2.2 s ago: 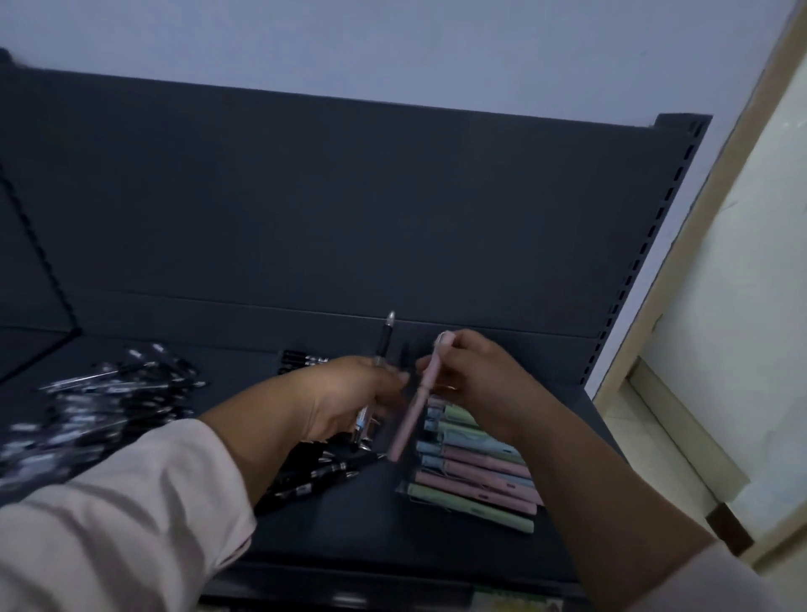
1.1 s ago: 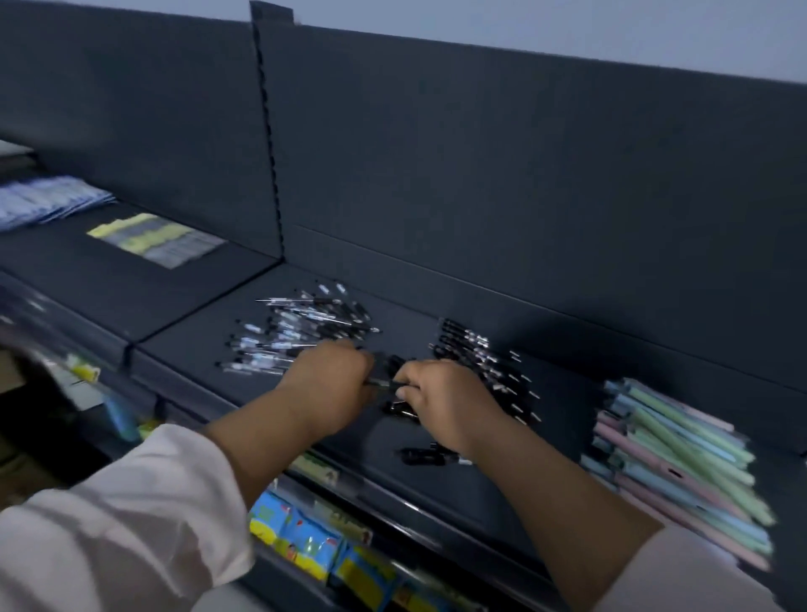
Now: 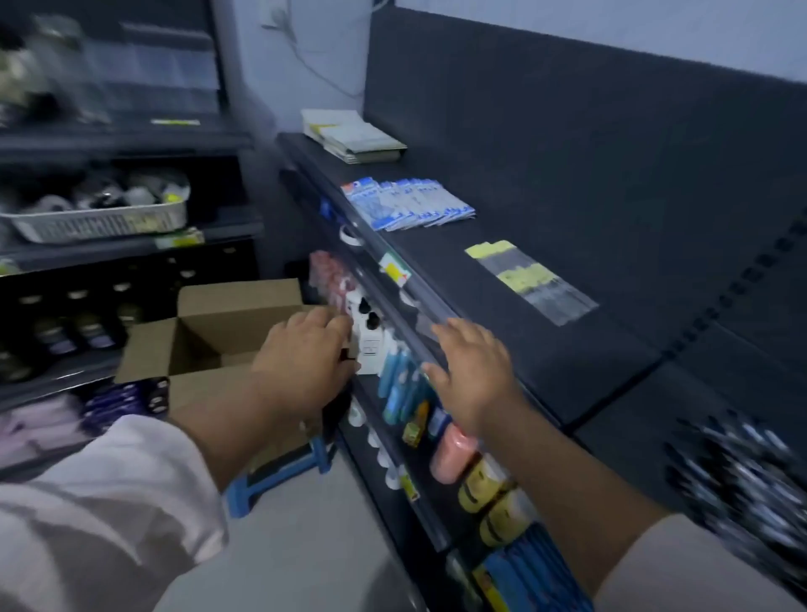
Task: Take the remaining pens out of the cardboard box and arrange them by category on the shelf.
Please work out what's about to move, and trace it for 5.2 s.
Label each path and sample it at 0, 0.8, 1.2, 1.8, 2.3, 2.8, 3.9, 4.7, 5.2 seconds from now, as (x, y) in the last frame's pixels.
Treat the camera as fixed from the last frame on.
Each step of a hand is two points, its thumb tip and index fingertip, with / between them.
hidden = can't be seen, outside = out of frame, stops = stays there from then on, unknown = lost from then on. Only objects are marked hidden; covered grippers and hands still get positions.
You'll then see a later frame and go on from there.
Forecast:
pink pen: hidden (274, 361) (274, 361) (277, 373) (283, 371) (282, 376) (261, 239) (354, 219) (639, 398)
clear pen with black grip: hidden hidden hidden hidden hidden hidden (252, 238) (306, 233) (539, 421)
bunch of green and blue pens: hidden (234, 362) (234, 362) (254, 384) (254, 376) (245, 366) (222, 215) (313, 200) (546, 343)
left hand: (363, 357)/(353, 314) (201, 310)/(187, 300) (221, 352)/(212, 344) (244, 388)/(254, 366) (245, 380)/(248, 365) (238, 369)/(240, 365) (238, 211)/(233, 209) (337, 198)/(338, 197) (595, 348)/(591, 349)
right hand: (425, 354)/(434, 316) (260, 302)/(263, 290) (265, 346)/(269, 337) (274, 367)/(286, 353) (278, 362)/(292, 345) (280, 363)/(289, 352) (242, 233)/(237, 227) (355, 229)/(341, 226) (693, 437)/(708, 455)

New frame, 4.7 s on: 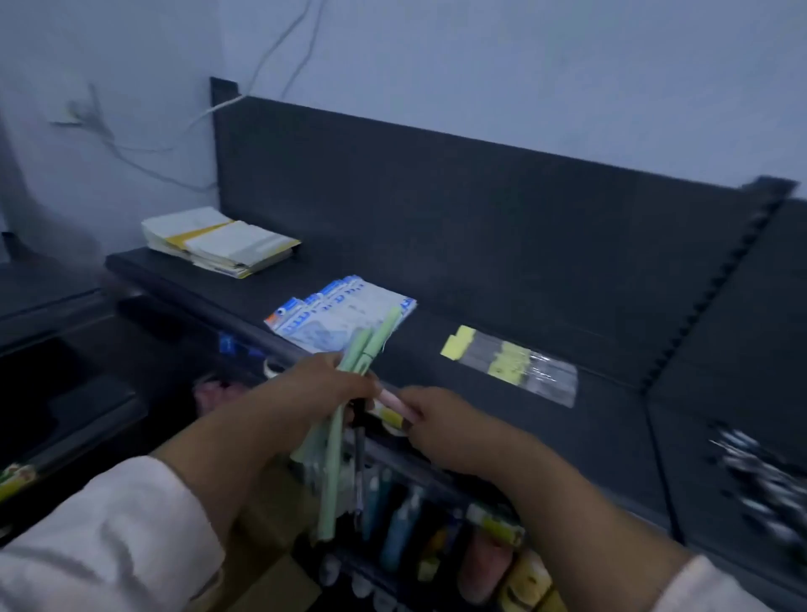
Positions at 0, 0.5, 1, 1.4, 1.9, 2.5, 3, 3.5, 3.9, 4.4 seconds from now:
pink pen: (393, 403) outside outside outside outside outside stops
clear pen with black grip: (358, 461) outside outside outside outside outside outside outside hidden hidden
bunch of green and blue pens: (342, 404) (777, 526) outside outside outside outside outside outside outside outside
left hand: (384, 394)/(376, 388) outside outside outside outside outside outside outside outside outside
right hand: (412, 421)/(400, 428) outside outside outside outside outside outside outside outside outside

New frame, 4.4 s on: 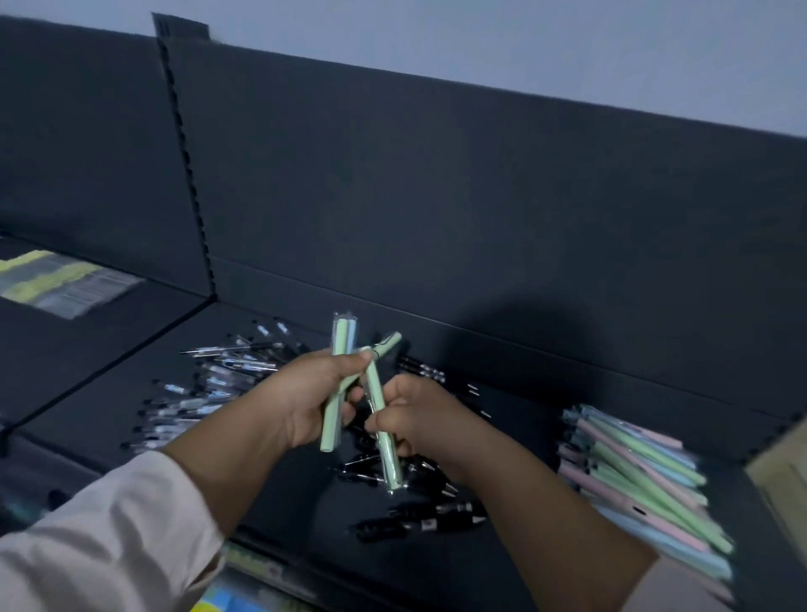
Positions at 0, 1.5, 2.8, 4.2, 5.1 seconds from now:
bunch of green and blue pens: (357, 391) (540, 419) (543, 414) (540, 383) hidden
pile of pastel pens: (646, 495) (646, 495) (646, 495) (646, 495) (677, 533)
left hand: (377, 352)/(369, 366) (562, 405)/(577, 408) (563, 367)/(561, 401) (525, 386)/(516, 380) (627, 460)/(580, 405)
right hand: (364, 424)/(367, 411) (657, 423)/(657, 425) (649, 401)/(642, 402) (680, 456)/(639, 427) (711, 465)/(689, 446)

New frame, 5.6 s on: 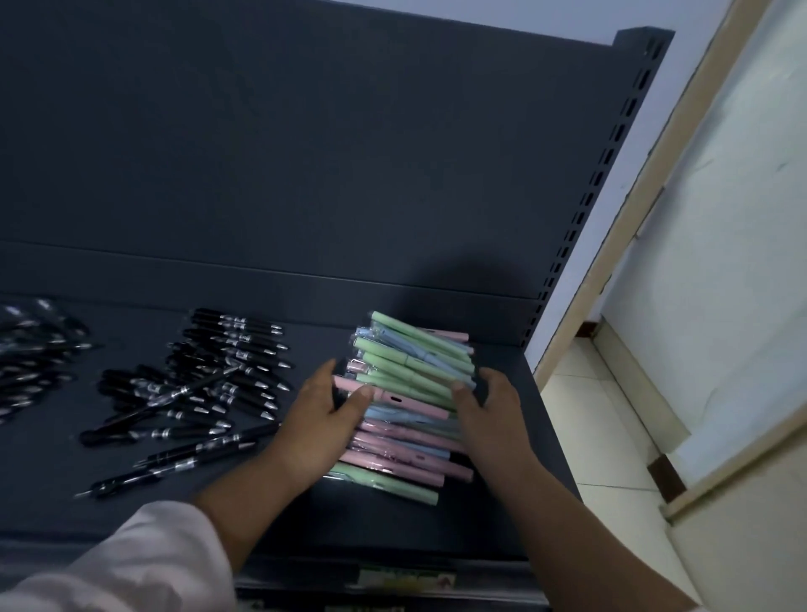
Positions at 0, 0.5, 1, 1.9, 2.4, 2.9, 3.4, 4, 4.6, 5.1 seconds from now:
pile of pastel pens: (403, 406) (414, 406) (418, 410) (416, 406) (417, 410) (421, 417) (420, 406) (417, 414) stops
left hand: (373, 384)/(341, 350) (392, 390)/(368, 367) (369, 312)/(338, 303) (389, 301)/(372, 299) (396, 313)/(384, 301) (428, 432)/(428, 335) (425, 415)/(400, 331) (396, 370)/(375, 330) (402, 389)/(368, 344) (401, 407)/(372, 353)
right hand: (456, 380)/(470, 366) (442, 385)/(468, 369) (453, 349)/(474, 338) (444, 322)/(452, 311) (440, 335)/(443, 325) (427, 340)/(427, 321) (436, 385)/(416, 347) (439, 385)/(456, 353) (449, 396)/(464, 366) (440, 398)/(446, 366)

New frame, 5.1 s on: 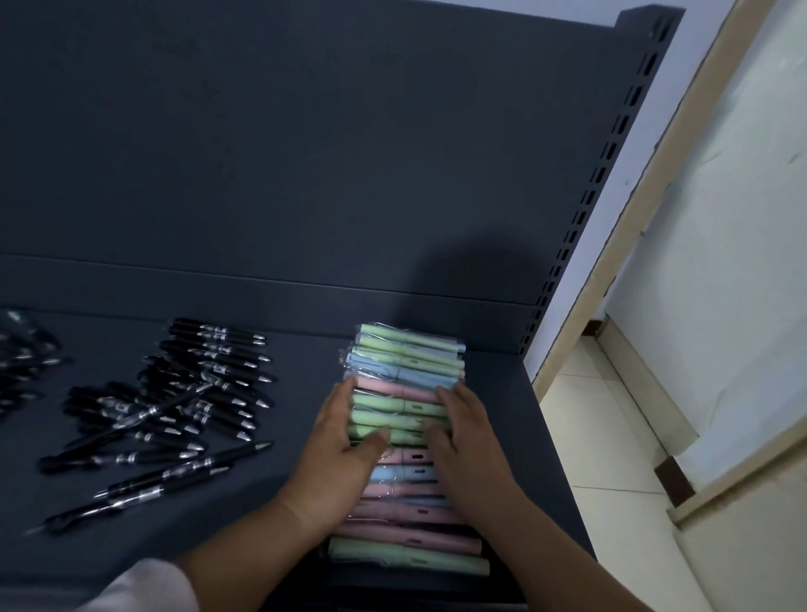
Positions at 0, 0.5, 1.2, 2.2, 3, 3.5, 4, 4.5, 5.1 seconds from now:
pile of pastel pens: (403, 439) (407, 449) (408, 445) (440, 431) stops
pile of black pens: (174, 414) (174, 414) (174, 414) (219, 401) (229, 420) (229, 424) (227, 415) (210, 422) (219, 430)
left hand: (386, 427)/(356, 368) (395, 379)/(373, 338) (383, 334)/(354, 299) (61, 545)/(108, 396) (110, 419)/(109, 372) (106, 417)/(123, 375) (104, 501)/(139, 389) (97, 527)/(109, 383) (128, 348)/(126, 326)
right hand: (429, 416)/(436, 379) (408, 390)/(419, 361) (424, 336)/(446, 315) (103, 456)/(139, 395) (145, 437)/(224, 403) (192, 405)/(246, 379) (198, 401)/(252, 369) (151, 419)/(187, 369) (219, 380)/(259, 363)

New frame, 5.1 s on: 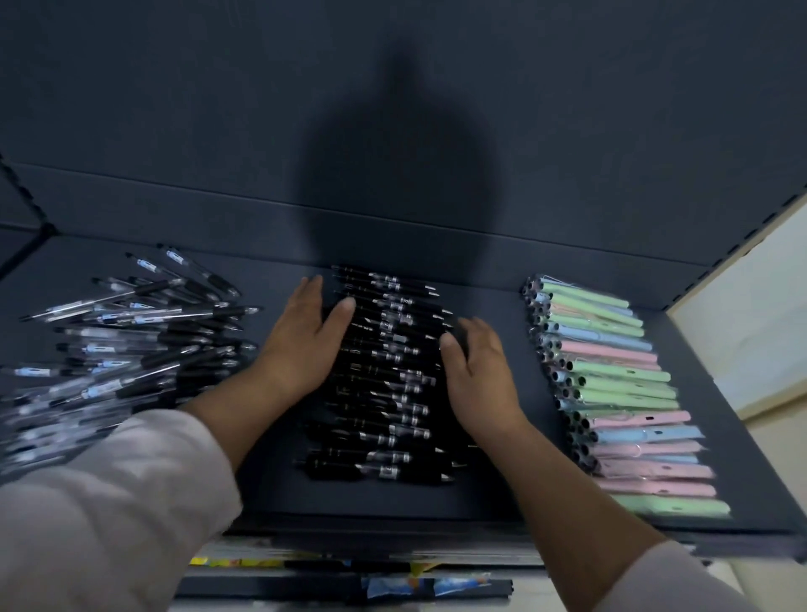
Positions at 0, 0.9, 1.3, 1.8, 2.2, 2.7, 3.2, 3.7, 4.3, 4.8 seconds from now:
pile of clear pens with black grips: (132, 353) (132, 353) (132, 353) (132, 353) (132, 353) (132, 353) (196, 336) (215, 352) (235, 365) (233, 377)
left hand: (349, 301)/(317, 274) (345, 277)/(321, 252) (367, 271)/(350, 253) (355, 355)/(332, 312) (372, 373)/(349, 324) (366, 393)/(353, 328) (147, 455)/(125, 297) (60, 354)/(89, 266) (112, 278)/(184, 261) (168, 270)/(202, 255)
right hand: (445, 336)/(459, 317) (428, 285)/(449, 270) (411, 274)/(419, 267) (452, 365)/(458, 342) (431, 382)/(449, 349) (399, 381)/(412, 334) (195, 368)/(210, 304) (144, 319)/(176, 285) (187, 318)/(243, 287) (143, 317)/(197, 278)

